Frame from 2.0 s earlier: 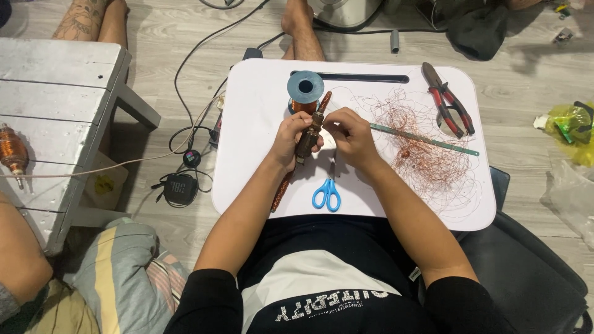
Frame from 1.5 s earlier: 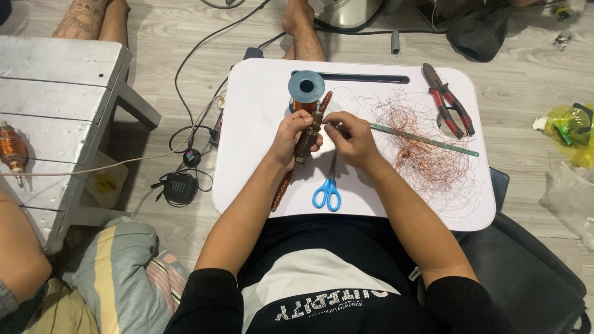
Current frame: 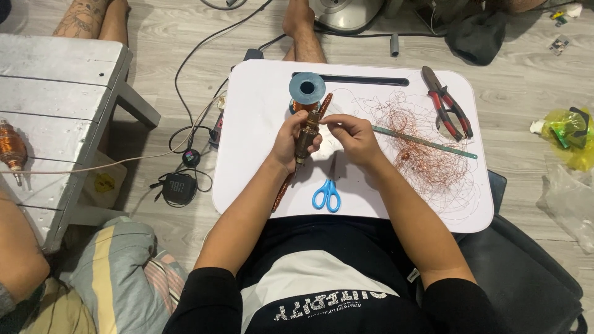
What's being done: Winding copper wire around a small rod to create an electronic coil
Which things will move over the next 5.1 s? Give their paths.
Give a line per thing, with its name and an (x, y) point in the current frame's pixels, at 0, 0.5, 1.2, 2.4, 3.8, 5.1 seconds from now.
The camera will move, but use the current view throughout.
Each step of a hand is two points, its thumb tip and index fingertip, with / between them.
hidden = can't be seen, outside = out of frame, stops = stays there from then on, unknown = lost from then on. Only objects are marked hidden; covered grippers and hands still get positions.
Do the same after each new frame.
left hand: (303, 113)/(308, 121) (306, 117)/(308, 124) (310, 117)/(309, 121) (305, 116)/(306, 120) (318, 116)/(327, 129) (316, 115)/(315, 125)

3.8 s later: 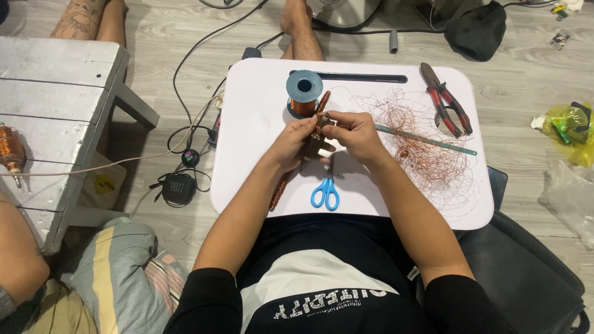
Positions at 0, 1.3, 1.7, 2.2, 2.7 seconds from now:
left hand: (316, 115)/(325, 127) (314, 113)/(313, 123) (319, 115)/(321, 127) (315, 111)/(326, 127) (318, 118)/(318, 116)

